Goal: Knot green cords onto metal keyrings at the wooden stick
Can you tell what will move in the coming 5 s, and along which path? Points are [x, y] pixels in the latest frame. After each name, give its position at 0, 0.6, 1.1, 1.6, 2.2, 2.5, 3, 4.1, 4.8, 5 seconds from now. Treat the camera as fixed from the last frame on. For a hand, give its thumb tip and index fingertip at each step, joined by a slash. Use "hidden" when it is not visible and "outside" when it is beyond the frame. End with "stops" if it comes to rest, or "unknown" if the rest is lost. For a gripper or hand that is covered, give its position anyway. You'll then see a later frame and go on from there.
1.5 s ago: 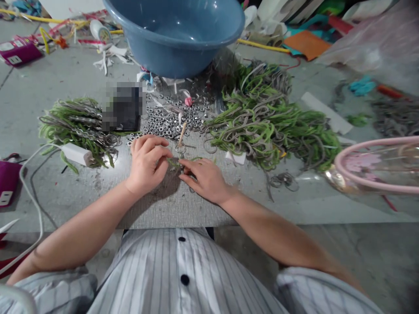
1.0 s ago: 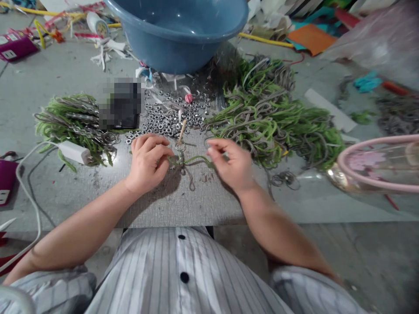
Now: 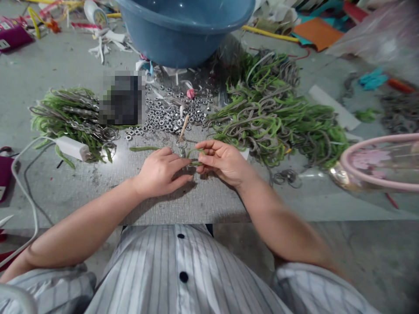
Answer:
left hand: [192, 176]/[189, 164] [186, 165]/[182, 169] [185, 165]/[181, 169] [183, 166]/[183, 165] [182, 165]/[182, 167] [182, 165]/[182, 168] [183, 166]/[183, 166] [185, 167]/[181, 171] [178, 169]/[177, 170] [179, 170]/[177, 170]
right hand: [198, 159]/[196, 148] [196, 156]/[193, 148] [188, 168]/[181, 164] [191, 164]/[188, 167] [190, 165]/[187, 168] [192, 164]/[189, 167] [189, 167]/[184, 165] [189, 166]/[188, 169] [191, 167]/[192, 172] [191, 166]/[192, 170]

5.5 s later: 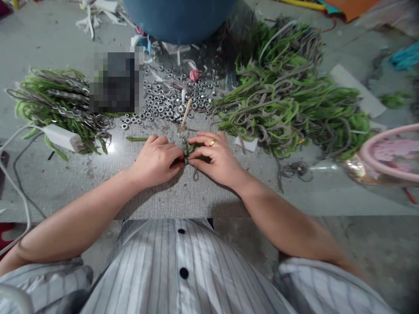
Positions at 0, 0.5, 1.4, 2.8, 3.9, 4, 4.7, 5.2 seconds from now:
left hand: [180, 162]/[177, 162] [179, 160]/[177, 164] [171, 156]/[167, 161] [141, 137]/[141, 140] [180, 148]/[177, 152] [181, 148]/[178, 152] [181, 157]/[190, 154] [185, 156]/[185, 162]
right hand: [189, 159]/[189, 163] [187, 160]/[186, 163] [187, 163]/[187, 162] [175, 183]/[170, 159] [180, 169]/[169, 169] [181, 167]/[173, 169] [191, 158]/[185, 159] [191, 155]/[190, 160]

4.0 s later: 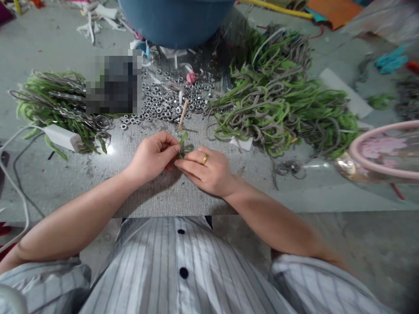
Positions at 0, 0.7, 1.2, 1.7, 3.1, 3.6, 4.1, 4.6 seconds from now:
left hand: [179, 147]/[176, 150] [179, 156]/[187, 153] [183, 155]/[183, 160] [181, 158]/[180, 162] [177, 159]/[175, 163] [177, 161]/[178, 161] [178, 162]/[179, 160] [173, 161]/[178, 157]
right hand: [179, 165]/[171, 167] [189, 156]/[183, 158] [189, 154]/[188, 159] [186, 158]/[188, 162] [186, 160]/[187, 164] [186, 160]/[185, 165] [193, 158]/[191, 163] [202, 153]/[200, 157]

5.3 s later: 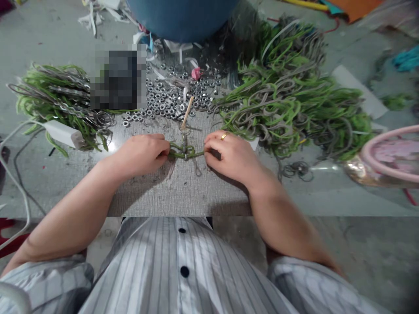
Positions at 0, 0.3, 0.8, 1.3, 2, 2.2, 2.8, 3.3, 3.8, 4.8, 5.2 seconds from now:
left hand: [161, 154]/[162, 159] [158, 155]/[159, 159] [154, 155]/[153, 157] [163, 147]/[178, 142] [184, 158]/[184, 154] [183, 157]/[183, 154] [183, 161]/[182, 158] [181, 160]/[180, 160] [181, 161]/[181, 160] [183, 163]/[184, 162] [183, 158]/[180, 159]
right hand: [209, 152]/[206, 156] [214, 150]/[212, 154] [223, 144]/[220, 148] [197, 154]/[194, 152] [194, 154]/[195, 158] [195, 154]/[196, 158] [198, 148]/[199, 153] [198, 159]/[191, 160] [188, 169]/[188, 170] [188, 156]/[185, 158] [185, 162]/[183, 160]

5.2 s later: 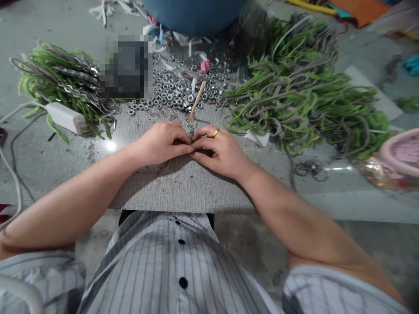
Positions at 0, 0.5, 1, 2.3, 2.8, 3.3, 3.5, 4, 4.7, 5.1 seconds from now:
green and grey cord keychain with metal nuts: [192, 140] [193, 145] [193, 144] [195, 147] [195, 149] [195, 148] [193, 145] [192, 141] stops
left hand: [190, 149]/[186, 151] [188, 150]/[188, 151] [188, 149]/[188, 150] [189, 149]/[189, 149] [188, 154]/[189, 152] [189, 143]/[191, 146] [188, 133]/[189, 141] [189, 134]/[190, 144] [188, 143]/[189, 146] [185, 140]/[187, 143]
right hand: [191, 154]/[189, 152] [195, 149]/[193, 151] [194, 146]/[193, 150] [192, 157]/[190, 127] [192, 170]/[196, 115] [194, 165]/[197, 115] [195, 152]/[186, 136] [178, 158]/[176, 163] [197, 137]/[194, 138] [187, 147]/[194, 148]

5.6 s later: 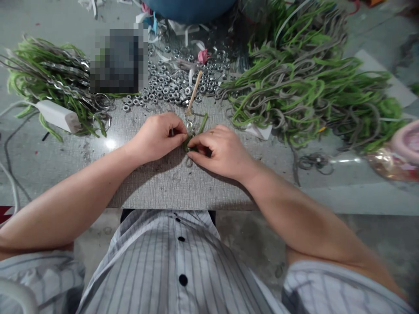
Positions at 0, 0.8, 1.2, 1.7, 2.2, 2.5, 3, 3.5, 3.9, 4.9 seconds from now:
left hand: [181, 136]/[183, 140] [183, 151]/[188, 150] [183, 144]/[185, 147] [182, 143]/[184, 148] [181, 145]/[184, 148] [181, 144]/[184, 148] [180, 145]/[184, 149] [180, 145]/[184, 149] [180, 145]/[183, 149] [186, 149]/[182, 145]
right hand: [188, 153]/[188, 151] [193, 153]/[194, 152] [195, 148]/[193, 145] [192, 154]/[196, 159] [191, 157]/[187, 152] [191, 157]/[187, 151] [191, 158]/[186, 158] [190, 158]/[186, 156] [191, 158]/[186, 152] [193, 146]/[186, 134]

